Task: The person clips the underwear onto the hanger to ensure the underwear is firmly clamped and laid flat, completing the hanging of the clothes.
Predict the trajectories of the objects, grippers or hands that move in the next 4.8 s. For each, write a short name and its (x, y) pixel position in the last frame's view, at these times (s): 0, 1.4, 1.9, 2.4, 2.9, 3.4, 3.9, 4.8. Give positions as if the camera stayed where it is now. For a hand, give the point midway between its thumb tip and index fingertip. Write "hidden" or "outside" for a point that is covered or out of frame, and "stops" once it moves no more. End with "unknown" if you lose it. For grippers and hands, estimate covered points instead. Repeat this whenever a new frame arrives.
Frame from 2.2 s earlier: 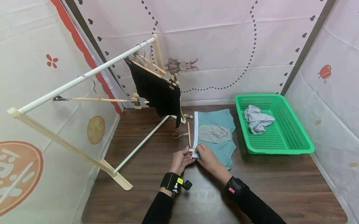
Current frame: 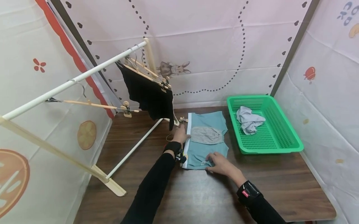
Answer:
teal boxer briefs with white waistband: (206, 140) (206, 139) (207, 140) (207, 143) (202, 143) (201, 144) (199, 145) (202, 146)
left hand: (181, 131) (177, 126) (183, 124) (184, 126) (176, 126) (174, 127) (177, 128) (176, 118)
right hand: (199, 164) (200, 163) (200, 163) (195, 129) (190, 119) (187, 116) (186, 117) (188, 113)

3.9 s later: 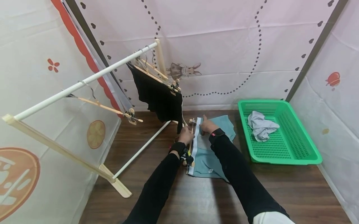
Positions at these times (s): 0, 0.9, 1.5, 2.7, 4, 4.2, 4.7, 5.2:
teal boxer briefs with white waistband: (207, 148) (210, 150) (211, 153) (215, 150) stops
left hand: (185, 130) (184, 119) (184, 118) (185, 117) (184, 115) (186, 114) (186, 115) (185, 117)
right hand: (195, 120) (197, 115) (192, 129) (197, 114) (195, 114) (193, 112) (194, 106) (196, 107)

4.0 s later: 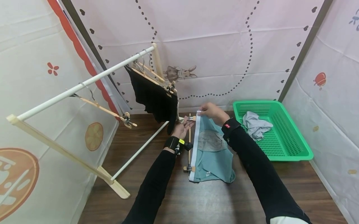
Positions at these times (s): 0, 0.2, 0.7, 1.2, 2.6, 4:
right hand: (191, 115) (190, 113) (190, 107) (192, 108) (182, 156) (193, 156)

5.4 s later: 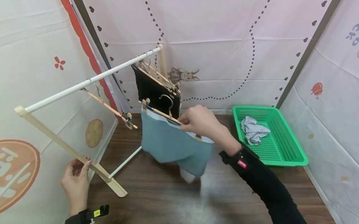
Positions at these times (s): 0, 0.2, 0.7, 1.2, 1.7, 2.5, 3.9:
teal boxer briefs with white waistband: (175, 143) (165, 125) (145, 100) (158, 104) (155, 103) (148, 100) (153, 105)
wooden clip hanger: (169, 118) (158, 104) (142, 72) (147, 78) (143, 75) (141, 74) (150, 79)
right hand: (177, 126) (166, 110) (146, 83) (150, 83) (146, 82) (142, 82) (160, 88)

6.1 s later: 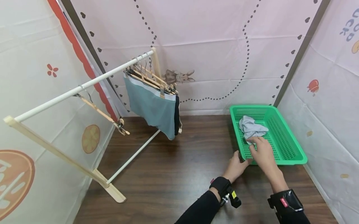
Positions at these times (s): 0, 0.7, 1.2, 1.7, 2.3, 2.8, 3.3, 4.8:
light grey underwear: (252, 129) (248, 129) (247, 131) (246, 133) (243, 125) (202, 137) (207, 152) (210, 151)
left hand: (237, 152) (238, 153) (238, 154) (238, 153) (238, 153) (237, 153) (236, 152) (189, 145)
right hand: (241, 141) (245, 130) unknown

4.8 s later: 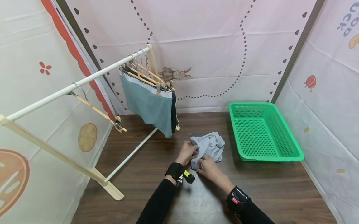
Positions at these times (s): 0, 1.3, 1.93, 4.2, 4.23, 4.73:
light grey underwear: (208, 148) (197, 155) (207, 154) stops
left hand: (187, 143) (167, 132) (176, 157) (175, 126) (174, 126) (180, 134)
right hand: (191, 168) (207, 157) (222, 139) (212, 161) (213, 161) (216, 160)

